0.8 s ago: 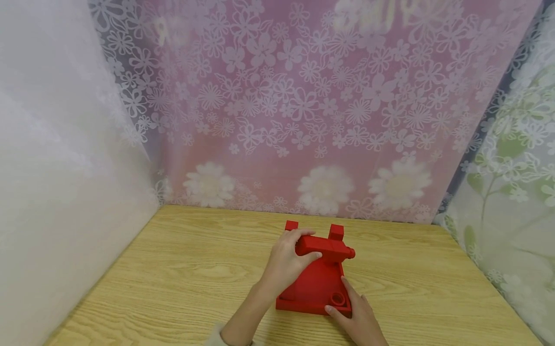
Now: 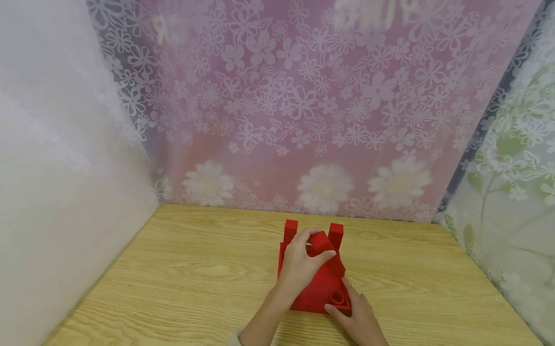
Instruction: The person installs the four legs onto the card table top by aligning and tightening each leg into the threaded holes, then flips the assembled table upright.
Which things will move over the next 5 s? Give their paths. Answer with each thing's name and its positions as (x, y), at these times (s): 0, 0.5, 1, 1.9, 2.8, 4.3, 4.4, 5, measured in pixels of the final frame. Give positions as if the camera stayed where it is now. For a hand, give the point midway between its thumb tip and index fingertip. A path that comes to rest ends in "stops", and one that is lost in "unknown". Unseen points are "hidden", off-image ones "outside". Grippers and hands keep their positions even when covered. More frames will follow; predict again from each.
red table leg: (329, 256) (336, 267) (340, 275) (343, 281) stops
left hand: (335, 241) (347, 252) (353, 263) stops

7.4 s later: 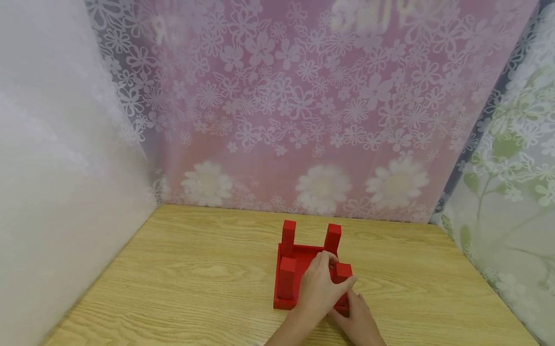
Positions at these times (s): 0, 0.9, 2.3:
left hand: (352, 268) (351, 270) (292, 276)

